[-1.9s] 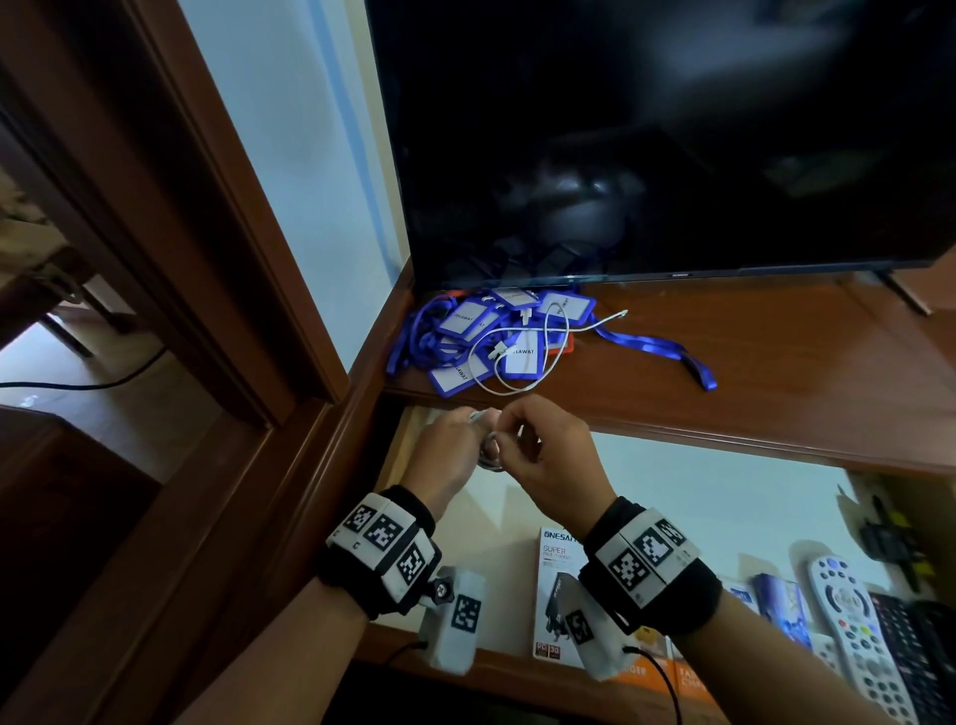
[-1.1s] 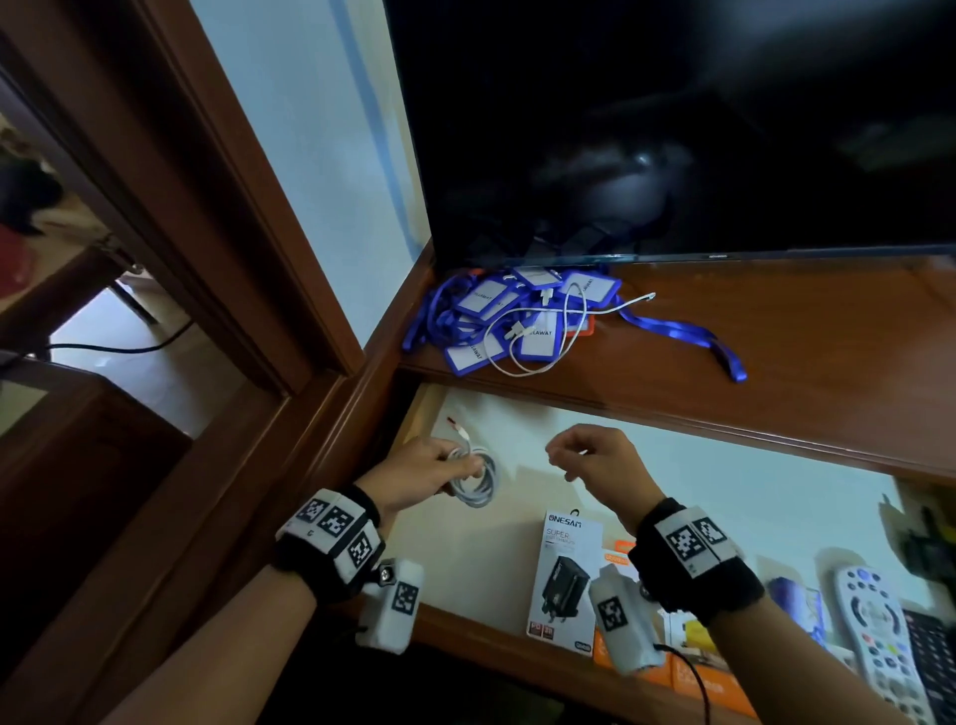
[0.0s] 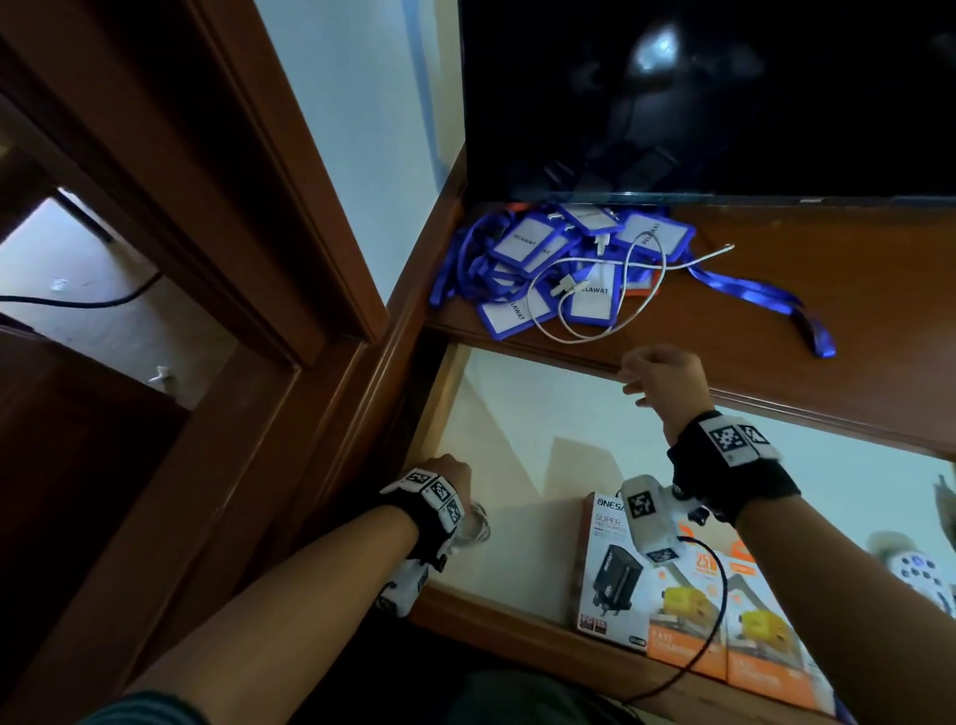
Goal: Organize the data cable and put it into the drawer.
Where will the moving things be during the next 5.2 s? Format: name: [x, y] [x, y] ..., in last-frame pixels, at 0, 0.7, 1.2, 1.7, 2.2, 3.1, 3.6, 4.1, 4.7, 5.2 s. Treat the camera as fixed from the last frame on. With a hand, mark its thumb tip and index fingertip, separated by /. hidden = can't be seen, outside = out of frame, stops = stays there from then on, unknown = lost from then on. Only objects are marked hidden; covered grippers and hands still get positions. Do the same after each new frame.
coiled grey-white data cable: [474, 525] [445, 565] [438, 541] stops
long white data cable: [600, 284] [600, 284] [600, 284] [670, 219] [890, 208] [828, 351] [942, 301] outside outside [903, 357]
blue work badge with lanyard: [653, 236] [653, 236] [653, 236] [653, 236] [653, 236] [716, 285] [705, 295] [705, 295] [703, 293] [699, 309]
left hand: [455, 501]/[449, 492] [436, 553]/[451, 550] [487, 444]/[493, 439] [611, 301]/[583, 202] [674, 258]/[678, 255] [904, 170]/outside [682, 230]/[681, 240] [698, 241]/[685, 231] [730, 195]/[729, 185] [708, 188]/[703, 216]
right hand: [631, 364]/[623, 365] [616, 332]/[636, 316] [615, 319]/[608, 317] [664, 215]/[663, 236] outside outside outside outside outside outside

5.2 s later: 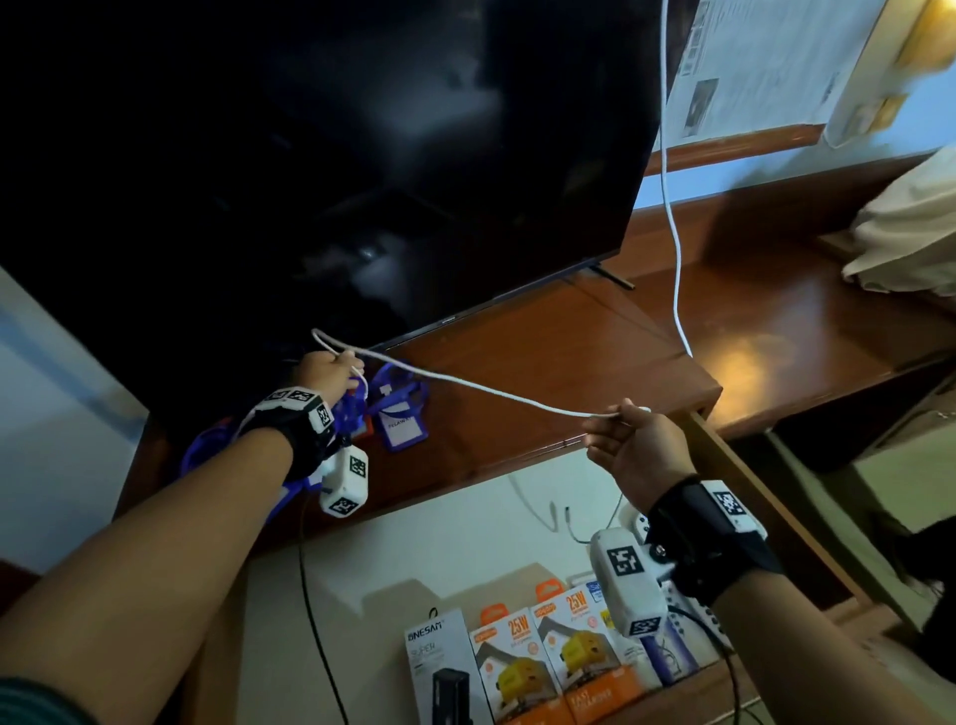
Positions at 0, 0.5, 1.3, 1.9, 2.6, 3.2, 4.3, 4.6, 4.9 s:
long white data cable: [515, 399] [468, 395] [443, 337] [530, 421] [382, 587] [296, 629] [310, 615] [267, 578] [216, 561]
left hand: [347, 351]/[360, 368] [329, 362]/[344, 375] [297, 395]/[319, 418] [410, 522]/[424, 543] [159, 688]/[166, 710] [255, 601]/[279, 611] [284, 589]/[284, 618] [193, 584]/[187, 616] [98, 594]/[101, 609]
right hand: [626, 403]/[611, 414] [580, 404]/[566, 419] [548, 413]/[532, 449] [430, 551]/[401, 522] [393, 593]/[411, 585] [310, 607]/[320, 625] [310, 565]/[322, 590] [350, 573]/[367, 575] [354, 564]/[373, 568]

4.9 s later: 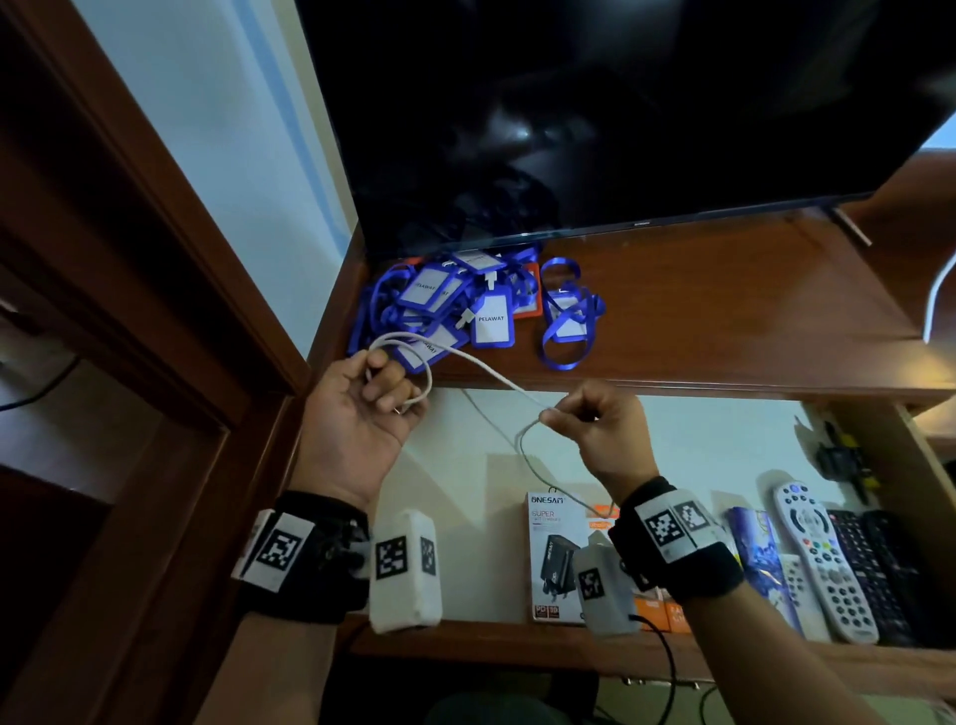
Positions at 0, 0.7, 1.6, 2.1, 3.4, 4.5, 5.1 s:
long white data cable: [441, 366] [417, 417] [465, 413] [462, 442] [378, 405] [444, 420] [394, 385]
left hand: [368, 354]/[372, 366] [390, 358]/[423, 364] [434, 381]/[455, 409] [430, 392]/[442, 422] [344, 371]/[370, 386] [431, 377]/[438, 404] [372, 355]/[381, 374]
right hand: [541, 415]/[561, 423] [464, 456]/[463, 475] [464, 398]/[470, 408] [463, 407]/[468, 452] [402, 462]/[438, 474] [453, 390]/[484, 389] [444, 428]/[463, 442]

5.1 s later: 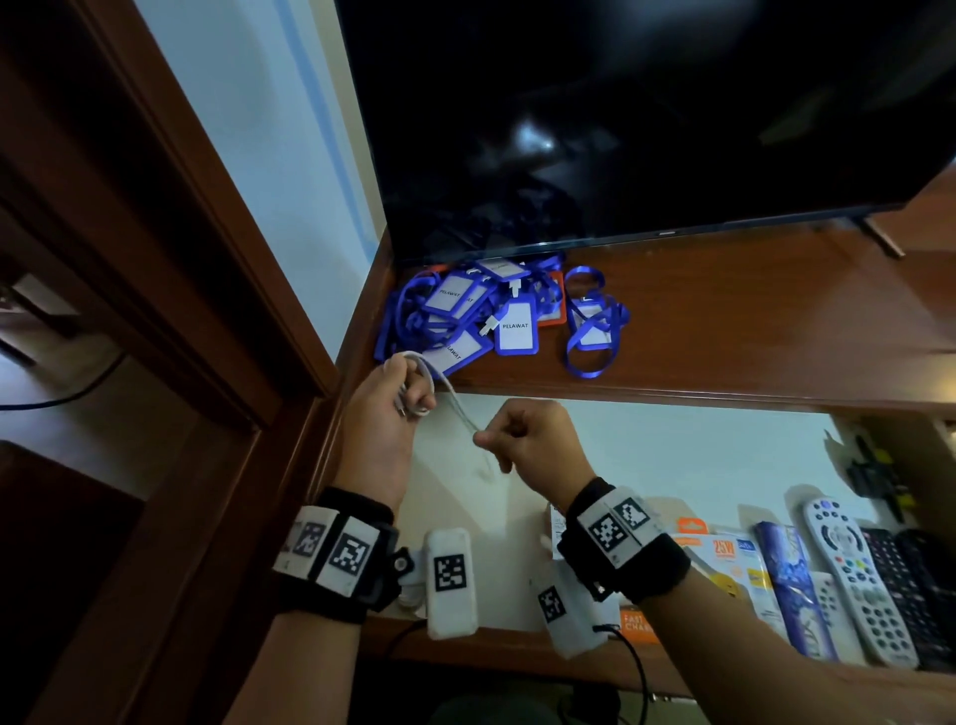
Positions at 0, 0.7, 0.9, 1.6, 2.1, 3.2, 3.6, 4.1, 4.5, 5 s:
long white data cable: [426, 389] [470, 436] [490, 455] [459, 397] [478, 416] [498, 444] [519, 482] [531, 436] [523, 426] [528, 424]
left hand: [405, 359]/[415, 376] [478, 397]/[491, 429] [487, 410]/[498, 445] [446, 376]/[465, 394] [483, 399]/[484, 424] [492, 430]/[500, 415] [505, 461]/[523, 450] [509, 423]/[510, 399] [505, 416]/[503, 390] [511, 410]/[504, 387]
right hand: [473, 432]/[492, 446] [485, 412]/[511, 413] [492, 422]/[520, 421] [490, 449]/[510, 460] [497, 423]/[507, 416] [509, 428]/[523, 446] [548, 438]/[552, 437] [553, 408]/[528, 424] [530, 429]/[526, 423] [525, 435]/[520, 408]

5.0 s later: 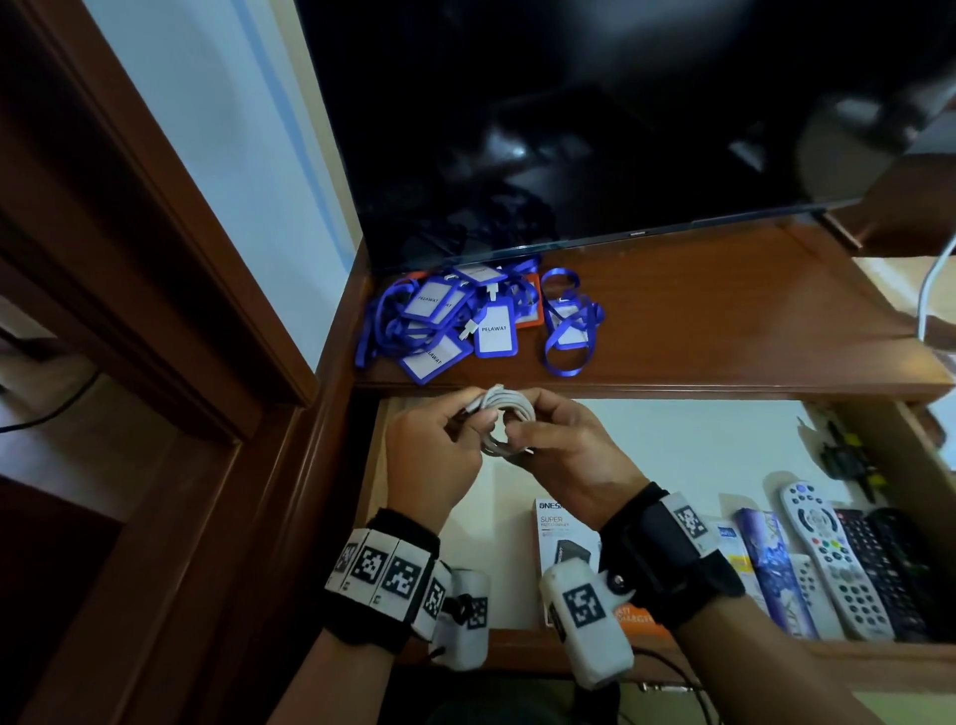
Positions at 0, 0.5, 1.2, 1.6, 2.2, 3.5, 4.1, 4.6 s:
long white data cable: [505, 422] [492, 428] [478, 430] [482, 432] [466, 430] [421, 483] [446, 518] [413, 531]
left hand: [488, 409]/[481, 387] [471, 413]/[466, 391] [463, 424]/[466, 406] [471, 415]/[469, 407] [470, 424]/[476, 434] [438, 490]/[442, 470] [387, 508]/[378, 491] [359, 573]/[359, 514]
right hand: [502, 433]/[497, 406] [529, 438]/[529, 445] [506, 425]/[513, 430] [499, 432]/[517, 435] [486, 420]/[502, 433] [442, 478]/[434, 476] [464, 511]/[464, 507] [429, 530]/[422, 513]

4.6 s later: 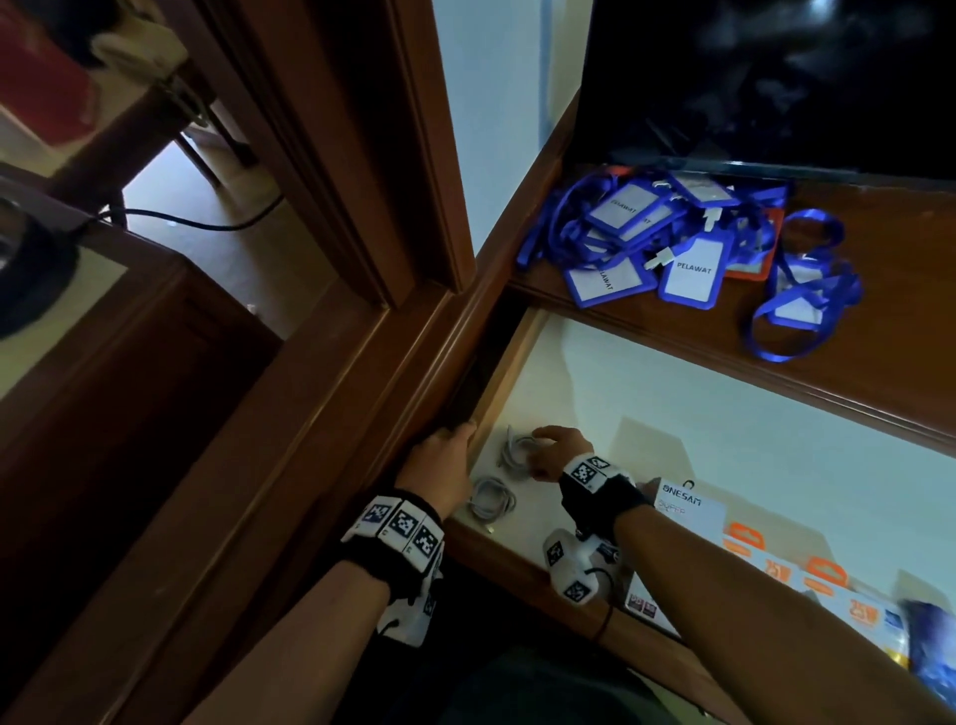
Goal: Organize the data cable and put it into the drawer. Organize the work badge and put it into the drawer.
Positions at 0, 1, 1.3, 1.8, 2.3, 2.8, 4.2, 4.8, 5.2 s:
blue work badge with lanyard: [801, 292] [801, 292] [801, 292] [809, 287] [910, 445] outside [916, 395] [882, 402] [872, 458]
right hand: [535, 459]/[531, 438] [673, 379]/[667, 380] [739, 375]/[760, 339] [843, 282]/[842, 280] outside outside outside outside outside

